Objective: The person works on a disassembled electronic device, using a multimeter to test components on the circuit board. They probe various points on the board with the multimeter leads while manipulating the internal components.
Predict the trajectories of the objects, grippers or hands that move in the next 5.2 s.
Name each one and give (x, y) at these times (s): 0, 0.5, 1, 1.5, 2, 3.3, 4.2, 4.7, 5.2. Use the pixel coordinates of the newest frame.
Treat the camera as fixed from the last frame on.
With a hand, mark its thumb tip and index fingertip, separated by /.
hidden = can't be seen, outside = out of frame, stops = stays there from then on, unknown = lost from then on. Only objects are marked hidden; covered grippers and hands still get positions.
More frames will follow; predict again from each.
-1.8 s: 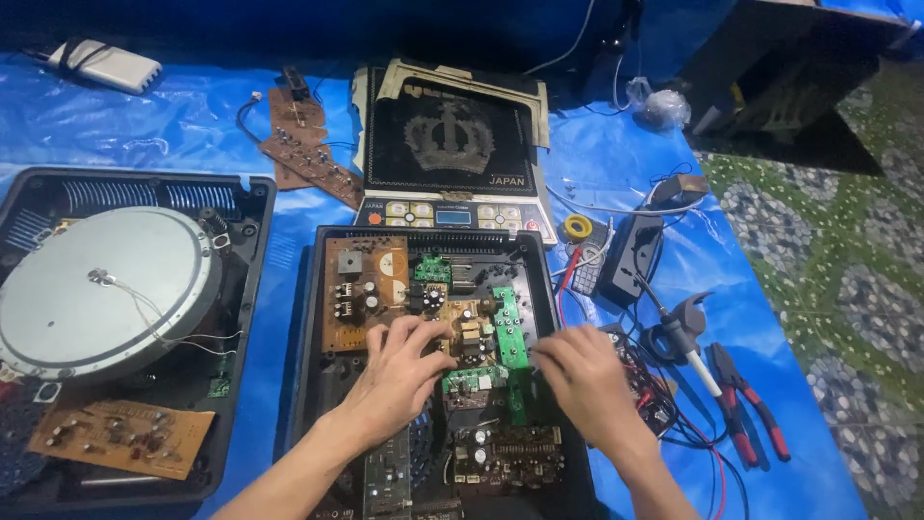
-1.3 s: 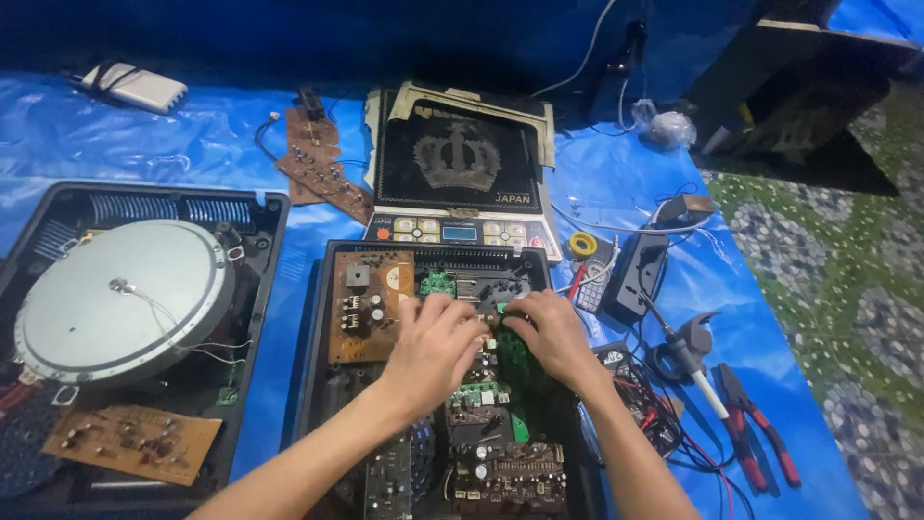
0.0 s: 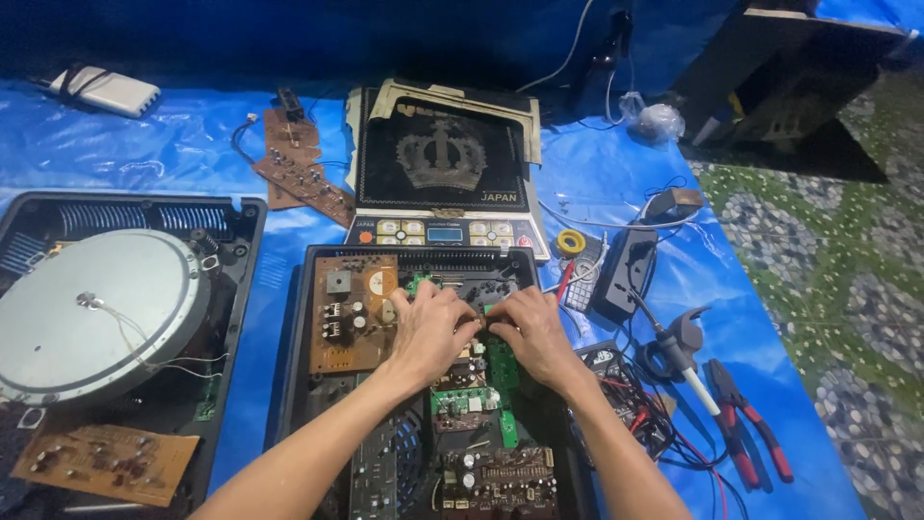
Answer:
slim metal screwdriver: (580, 435) (580, 435) (580, 435) (588, 436) (616, 449) (507, 302) (510, 319) (494, 328) (490, 331)
left hand: (475, 326)/(467, 323) (475, 326)/(469, 324) (474, 328)/(469, 324) (482, 328)/(472, 321) (483, 327)/(474, 321) (446, 386)/(438, 364) (432, 387)/(439, 363) (425, 390)/(435, 363) (422, 388)/(439, 361)
right hand: (490, 329)/(492, 319) (491, 328)/(492, 320) (547, 304)/(543, 285) (577, 445)/(584, 431) (626, 470)/(633, 451) (508, 289)/(505, 293) (517, 304)/(513, 306) (499, 324)/(498, 318) (489, 339)/(490, 333)

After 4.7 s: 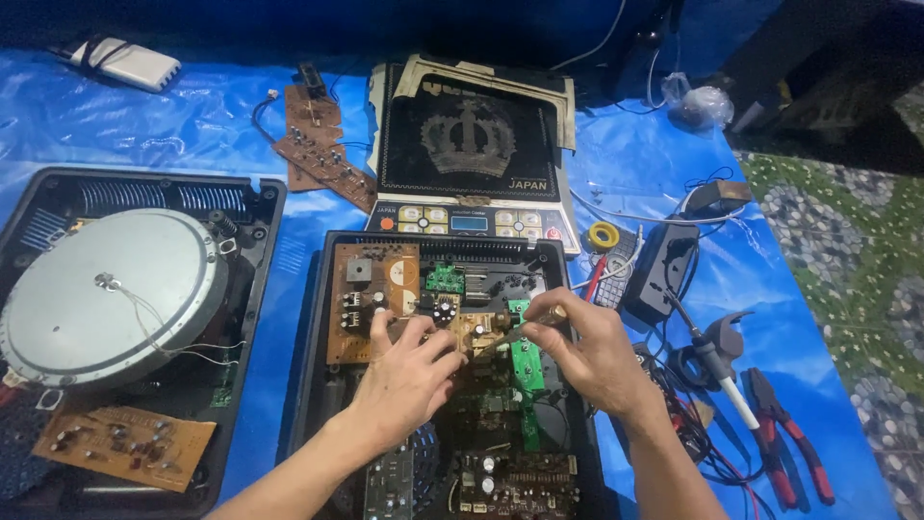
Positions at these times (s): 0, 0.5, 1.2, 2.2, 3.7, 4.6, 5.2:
slim metal screwdriver: (523, 331) (518, 333) (513, 322) (514, 341) hidden (517, 327) (491, 366)
right hand: (528, 326)/(527, 319) (516, 341)/(518, 334) (508, 320)/(509, 311) (514, 344)/(516, 335) (516, 387)/(510, 374) (503, 328)/(512, 333) (483, 375)/(496, 369)

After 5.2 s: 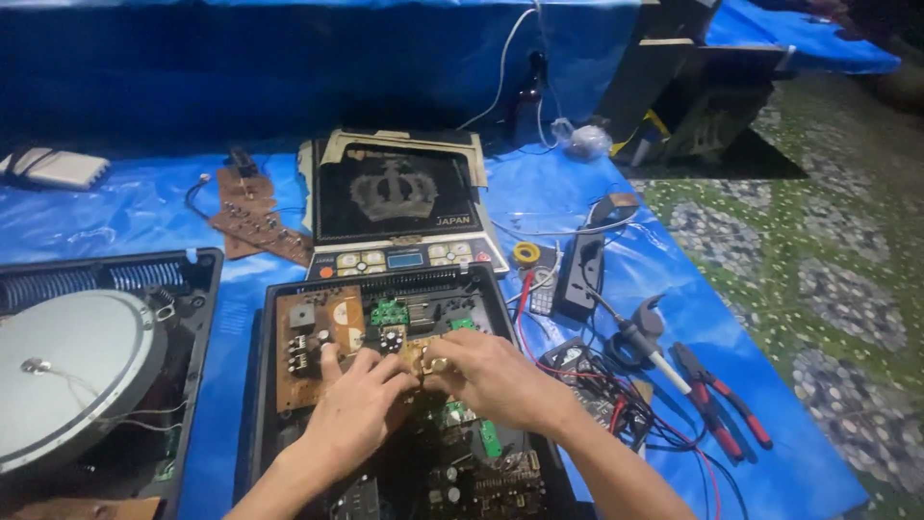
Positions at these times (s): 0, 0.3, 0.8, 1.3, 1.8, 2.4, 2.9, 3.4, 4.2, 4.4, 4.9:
slim metal screwdriver: (433, 365) (452, 357) (450, 349) (454, 346) (473, 319) (479, 312) (479, 311) (464, 344) (455, 350) (449, 348) (446, 372)
left hand: (388, 403)/(413, 386) (399, 412)/(413, 385) (399, 415)/(407, 388) (399, 412)/(410, 389) (414, 412)/(412, 390) (413, 416)/(413, 389) (425, 422)/(418, 390) (386, 427)/(418, 386) (383, 422)/(417, 386) (419, 425)/(410, 393) (396, 418)/(418, 385)
right hand: (429, 381)/(441, 373) (438, 372)/(436, 361) (440, 359)/(424, 347) (448, 353)/(433, 346) (465, 318)/(462, 312) (469, 312)/(472, 316) (469, 307)/(471, 310) (457, 345)/(457, 349) (442, 356)/(444, 358) (434, 355)/(436, 359) (430, 388)/(428, 385)

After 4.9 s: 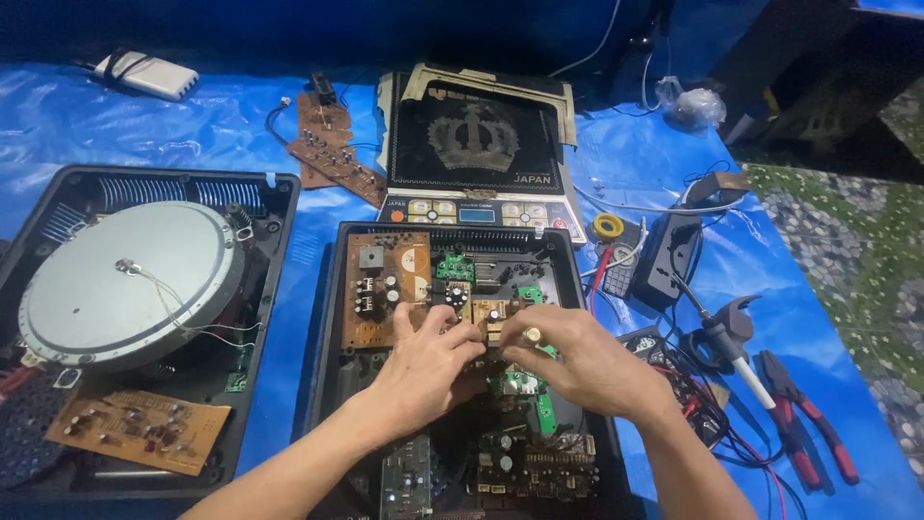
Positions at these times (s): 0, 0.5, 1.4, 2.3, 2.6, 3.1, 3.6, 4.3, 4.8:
slim metal screwdriver: (521, 341) (536, 320) hidden (514, 345) (505, 352) (552, 313) (538, 322) stops
left hand: (454, 374)/(480, 345) (441, 374)/(479, 345) (476, 386)/(480, 346) (446, 373)/(477, 347) (439, 369)/(480, 346) (458, 387)/(478, 347) (470, 386)/(479, 348) (471, 383)/(478, 349) (478, 381)/(481, 347)
right hand: (503, 354)/(500, 350) (527, 324)/(523, 322) (512, 378)/(501, 371) (502, 357)/(494, 346) (498, 366)/(486, 352) (546, 316)/(540, 310) (525, 331)/(522, 332) (525, 327)/(521, 322) (518, 332)/(516, 328)

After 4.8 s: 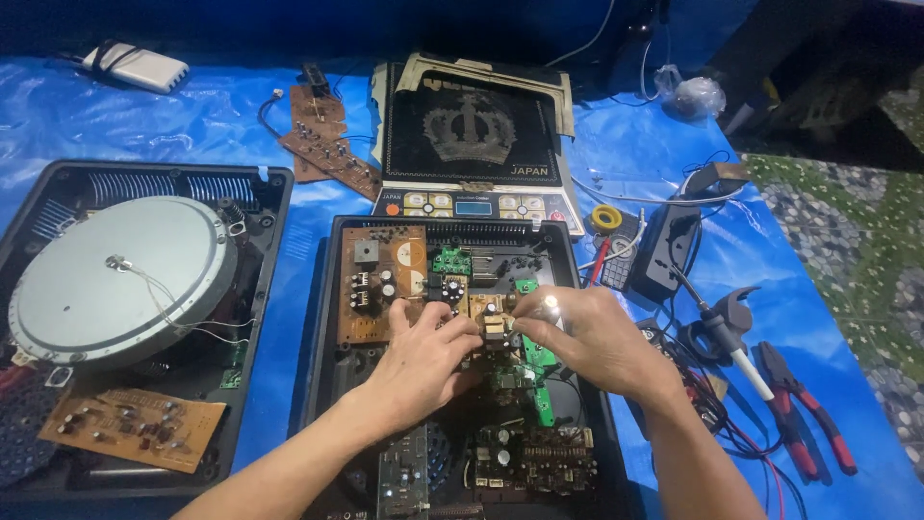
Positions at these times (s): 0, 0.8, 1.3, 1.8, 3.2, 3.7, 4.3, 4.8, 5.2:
slim metal screwdriver: (533, 313) (533, 308) (535, 307) (532, 308) (523, 317) (510, 328) (527, 322) (524, 323) (535, 311)
left hand: (475, 375)/(477, 341) (462, 380)/(476, 340) (459, 378)/(476, 340) (463, 380)/(475, 340) (473, 377)/(473, 341) (440, 380)/(474, 340) (445, 373)/(476, 338) (453, 376)/(472, 348) (459, 376)/(475, 348)
right hand: (515, 326)/(513, 322) (514, 322)/(517, 318) (519, 317)/(523, 319) (516, 316)/(522, 317) (505, 320)/(519, 335) (495, 332)/(507, 329) (510, 331)/(520, 338) (508, 331)/(505, 331) (524, 314)/(525, 316)

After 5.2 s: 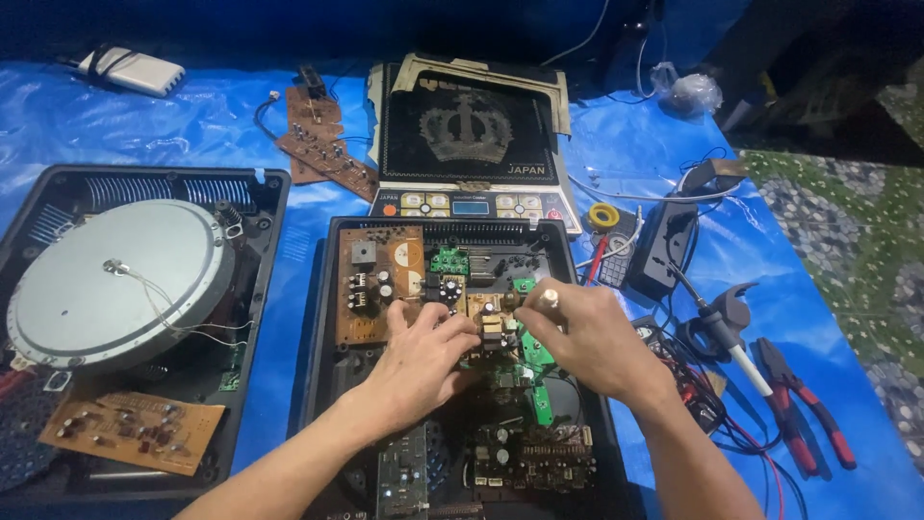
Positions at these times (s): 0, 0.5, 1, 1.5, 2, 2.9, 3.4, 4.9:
slim metal screwdriver: (533, 309) (527, 308) (537, 313) (524, 332) (524, 334) (521, 340) (526, 345) (523, 350)
right hand: (522, 312)/(523, 314) (516, 311)/(510, 306) (525, 315)/(518, 312) (507, 337)/(501, 334) (510, 341)/(497, 334) (505, 354)/(489, 344) (509, 357)/(492, 348) (513, 359)/(500, 352)

